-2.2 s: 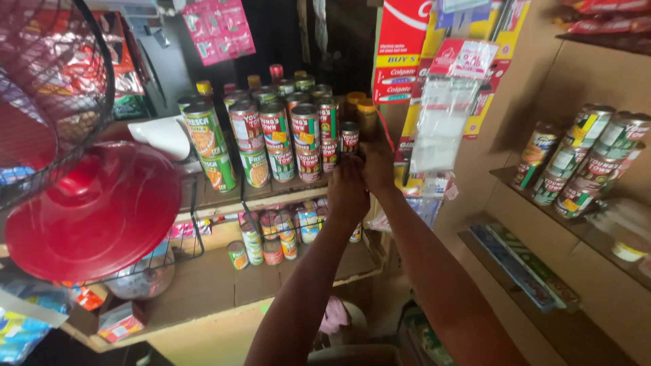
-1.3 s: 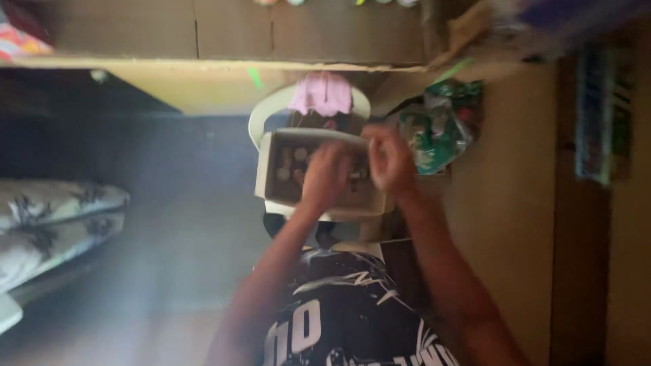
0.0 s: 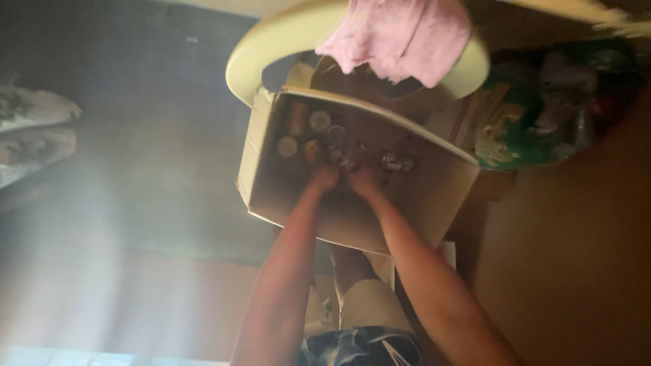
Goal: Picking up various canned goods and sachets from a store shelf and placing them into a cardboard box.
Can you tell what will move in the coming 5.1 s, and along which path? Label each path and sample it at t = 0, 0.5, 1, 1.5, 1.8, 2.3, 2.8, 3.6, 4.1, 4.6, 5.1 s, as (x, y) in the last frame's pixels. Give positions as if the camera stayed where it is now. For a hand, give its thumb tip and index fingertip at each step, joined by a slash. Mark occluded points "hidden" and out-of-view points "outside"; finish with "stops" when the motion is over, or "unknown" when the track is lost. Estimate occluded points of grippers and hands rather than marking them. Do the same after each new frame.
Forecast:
green Young's Town sardine can: (344, 162) (402, 279) hidden hidden hidden hidden hidden hidden hidden hidden hidden
left hand: (338, 170)/(336, 166) (379, 255)/(381, 249) unknown
right hand: (342, 166)/(351, 163) (411, 271)/(422, 232) unknown

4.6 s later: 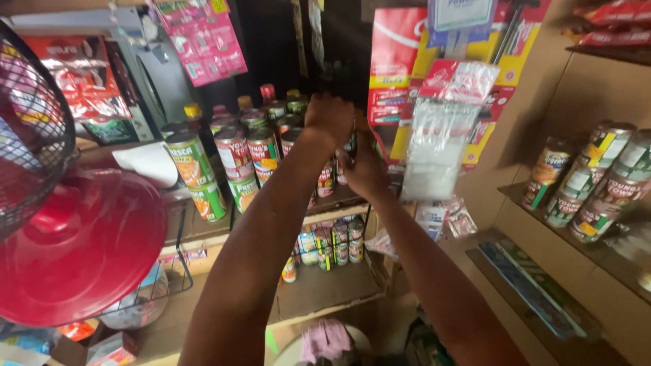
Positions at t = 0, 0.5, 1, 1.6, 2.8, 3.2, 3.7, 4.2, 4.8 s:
green Young's Town sardine can: (350, 134) (353, 128) hidden hidden hidden hidden (347, 182) stops
red Young's Town sardine can: hidden hidden hidden outside outside outside (326, 332) outside outside
left hand: (341, 128)/(342, 117) (354, 122)/(345, 108) (344, 337)/(343, 325) outside outside outside (332, 342)/(321, 305) outside/(444, 347) outside
right hand: (338, 152)/(357, 122) (348, 176)/(370, 146) (356, 331)/(352, 321) outside outside outside (346, 361)/(345, 317) outside outside

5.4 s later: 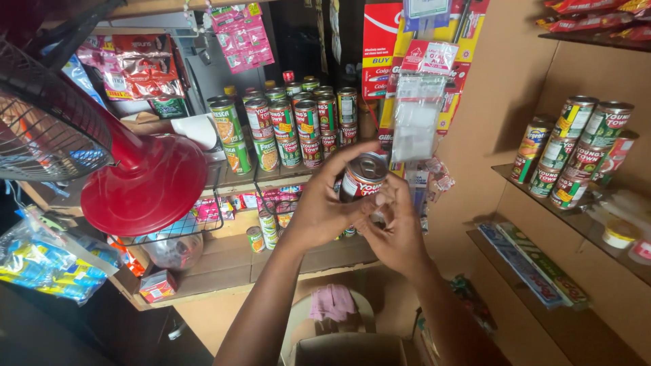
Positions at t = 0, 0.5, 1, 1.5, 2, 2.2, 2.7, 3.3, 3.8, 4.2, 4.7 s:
red Young's Town sardine can: (363, 181) (343, 175) (354, 136) (354, 136) (351, 139) (342, 149) stops
yellow Argentina meat can: (325, 319) (325, 319) (325, 319) (325, 319) (325, 319) (325, 319) (325, 319) (325, 319) (340, 322) (326, 316) (287, 267)
left hand: (383, 202)/(375, 145) (349, 185)/(338, 149) (344, 158)/(357, 151) (348, 166)/(342, 143) (346, 168)/(344, 154) (344, 175)/(335, 152) (317, 309)/(314, 297) (335, 355)/(339, 362) (360, 341)/(360, 336) (347, 334)/(336, 329) (318, 286)/(307, 272)
right hand: (354, 218)/(379, 174) (344, 201)/(356, 166) (348, 150)/(358, 132) (345, 148)/(358, 136) (342, 152)/(352, 139) (345, 166)/(363, 142) (318, 291)/(320, 285) (341, 348)/(344, 343) (355, 346)/(357, 328) (351, 357)/(346, 349) (335, 310)/(332, 298)

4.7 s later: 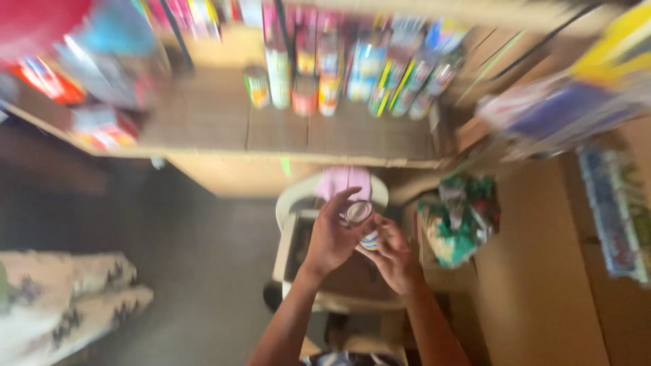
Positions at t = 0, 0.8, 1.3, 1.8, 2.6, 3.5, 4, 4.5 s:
yellow Argentina meat can: (361, 224) (550, 201) hidden hidden (509, 130) outside outside hidden
left hand: (377, 221)/(360, 189) (432, 261)/(530, 206) unknown

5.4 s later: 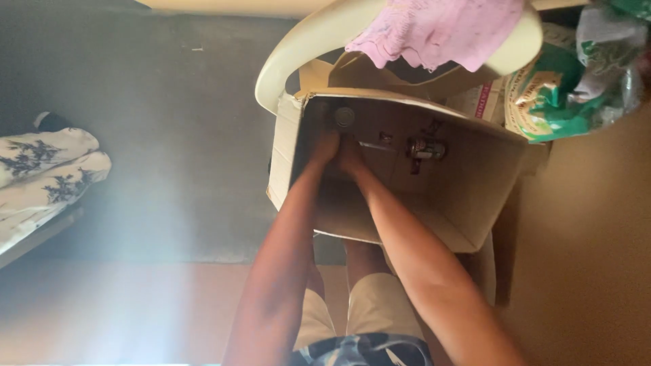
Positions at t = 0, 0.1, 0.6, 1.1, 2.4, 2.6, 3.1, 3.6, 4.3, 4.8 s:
yellow Argentina meat can: (320, 118) (320, 118) (325, 139) (443, 359) hidden hidden hidden hidden hidden hidden
left hand: (334, 119)/(327, 110) (337, 119)/(331, 118) (332, 141)/(319, 130) outside/(406, 310) unknown
right hand: (330, 150)/(335, 141) (324, 144)/(330, 133) (325, 159)/(322, 155) (485, 360)/(477, 278) unknown

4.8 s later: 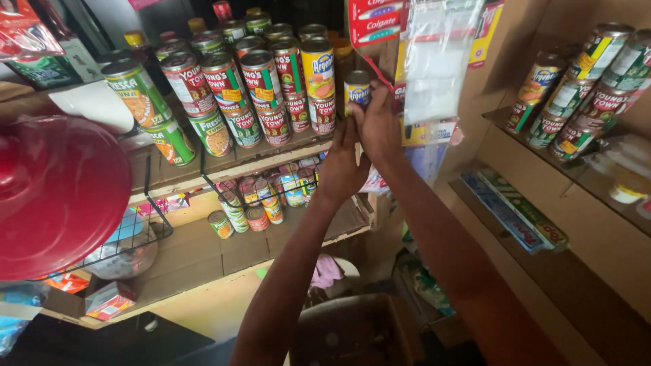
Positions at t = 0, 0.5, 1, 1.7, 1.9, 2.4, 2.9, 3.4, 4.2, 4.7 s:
yellow Argentina meat can: (357, 93) (351, 93) hidden hidden hidden hidden hidden hidden (433, 128) (433, 128)
Young's Town sardine can with yellow stripe: hidden hidden hidden (372, 311) (372, 311) (359, 318) (349, 321) (361, 266) (459, 221) (449, 221)
left hand: (367, 153)/(349, 115) (370, 165)/(352, 119) (348, 294)/(342, 268) (349, 352)/(347, 351) (363, 350)/(362, 348) (362, 327)/(354, 318) (343, 323)/(345, 324) (374, 280)/(358, 241) (537, 306)/(536, 230) (425, 213)/(466, 170)
right hand: (350, 104)/(375, 82) (361, 123)/(362, 109) (367, 274)/(363, 266) (356, 346)/(356, 340) (369, 333)/(370, 318) (367, 325)/(367, 322) (353, 342)/(361, 326) (372, 299)/(371, 279) (432, 269)/(459, 210) (494, 332)/(442, 339)

